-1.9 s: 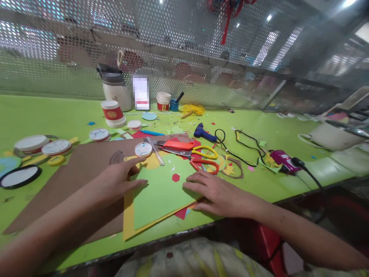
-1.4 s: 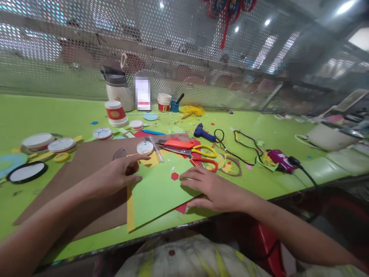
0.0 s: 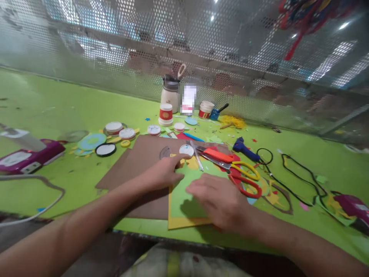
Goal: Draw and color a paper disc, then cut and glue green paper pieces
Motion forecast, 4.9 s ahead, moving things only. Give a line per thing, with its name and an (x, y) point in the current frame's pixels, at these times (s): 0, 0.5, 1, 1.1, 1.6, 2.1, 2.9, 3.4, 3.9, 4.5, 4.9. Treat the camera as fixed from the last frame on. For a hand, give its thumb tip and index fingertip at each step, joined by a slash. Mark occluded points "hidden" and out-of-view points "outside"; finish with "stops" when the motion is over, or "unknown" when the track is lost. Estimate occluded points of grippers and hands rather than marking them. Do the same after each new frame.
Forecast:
light green paper sheet: (187, 194) (187, 194) (187, 194) (187, 194) (187, 194) (187, 194) (187, 194) (186, 187) (186, 188) (191, 186) (191, 185)
left hand: (181, 175)/(188, 156) (182, 175)/(190, 161) (181, 176)/(191, 162) (181, 176)/(190, 163) (181, 176)/(190, 164) (181, 176)/(189, 163) (186, 172)/(191, 159) (193, 162)/(187, 148) (190, 168)/(187, 146) (190, 168)/(184, 143) (190, 159)/(186, 147)
right hand: (198, 196)/(186, 197) (147, 251)/(144, 245) (137, 246)/(142, 246) (138, 240)/(143, 245) (148, 225)/(144, 228) (148, 223)/(141, 223) (211, 195)/(208, 185) (205, 195)/(201, 179) (211, 176)/(209, 172) (238, 161)/(233, 162) (233, 173)/(228, 172)

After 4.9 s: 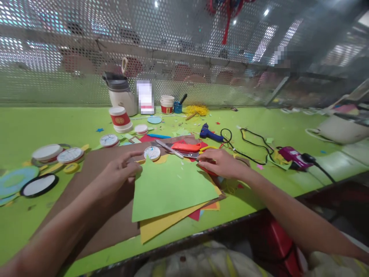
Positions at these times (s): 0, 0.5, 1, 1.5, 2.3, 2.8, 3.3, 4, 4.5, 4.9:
light green paper sheet: (170, 188) (173, 186) (173, 186) (171, 186) (156, 183) (159, 186) (162, 189) (165, 169) (179, 189) (183, 185)
scissors with red and yellow handles: (198, 156) (199, 156) (202, 155) (205, 155) (212, 137) (209, 139) (204, 144) (209, 145) (212, 134) (212, 129)
left hand: (150, 167)/(147, 153) (153, 172)/(147, 162) (156, 174)/(155, 167) (154, 172)/(155, 163) (132, 159)/(126, 147) unknown
right hand: (201, 163)/(197, 163) (215, 154)/(212, 153) unknown

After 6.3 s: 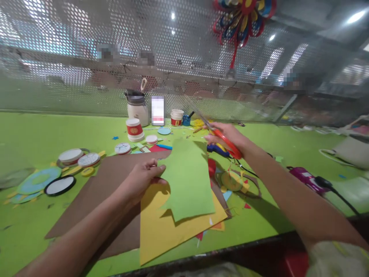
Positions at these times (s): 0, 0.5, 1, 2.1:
light green paper sheet: (187, 178) (171, 151) (169, 156) (173, 150)
scissors with red and yellow handles: (213, 129) (203, 181) (193, 192) (195, 187)
left hand: (170, 167)/(158, 171) (148, 156)/(145, 157) (146, 155)/(145, 151) (148, 154)/(149, 150)
right hand: (203, 140)/(202, 131) (195, 179)/(198, 191) (183, 192)/(195, 205) (186, 189)/(197, 203)

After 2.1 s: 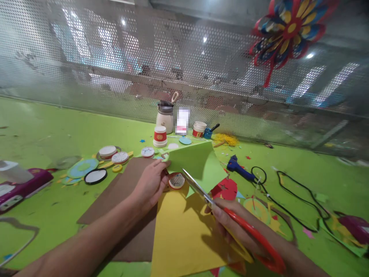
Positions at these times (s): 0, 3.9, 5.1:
light green paper sheet: (197, 162) (210, 168) (197, 166)
scissors with red and yellow handles: (219, 208) hidden (295, 246)
left hand: (173, 161)/(174, 157) (198, 177)/(199, 176) (183, 173)/(191, 167)

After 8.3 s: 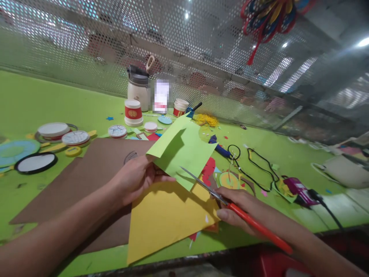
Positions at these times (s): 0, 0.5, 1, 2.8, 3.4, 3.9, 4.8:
light green paper sheet: (184, 152) (183, 151) (185, 152) (189, 157) (180, 154) (186, 159) (187, 163)
scissors with red and yellow handles: hidden (227, 202) hidden hidden (226, 199) (224, 199) (220, 198)
left hand: (165, 155)/(175, 152) (165, 156)/(175, 152) (165, 154)/(174, 152) (170, 162)/(177, 158) (163, 155)/(169, 151) (165, 158)/(171, 151) (167, 160)/(174, 156)

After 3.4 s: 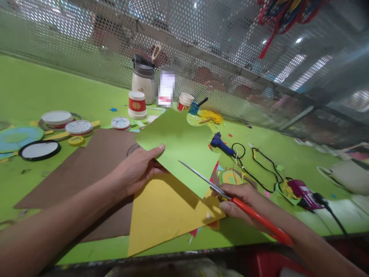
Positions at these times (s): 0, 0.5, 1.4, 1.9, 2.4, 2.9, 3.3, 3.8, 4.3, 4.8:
light green paper sheet: (183, 149) (190, 155) (191, 159) (190, 159) (191, 161) (194, 166) (195, 166) (195, 166) (196, 165) (202, 169)
scissors with red and yellow handles: (228, 197) (227, 197) (223, 196) (222, 196) (224, 198) (221, 196) stops
left hand: (165, 149)/(172, 146) (168, 152)/(174, 146) (169, 154)/(177, 150) (170, 154)/(178, 149) (165, 151)/(174, 148) (170, 155)/(178, 150) (170, 154)/(178, 150) (170, 154)/(178, 149) (168, 156)/(175, 151) (171, 159)/(178, 156)
right hand: (217, 207)/(223, 211) (217, 207)/(218, 209) (212, 207)/(212, 207) (211, 206)/(218, 212) (215, 209)/(223, 213) (212, 203)/(222, 212) (210, 204)/(220, 211) (209, 201)/(214, 210) (212, 201)/(222, 210) (213, 202)/(224, 211)

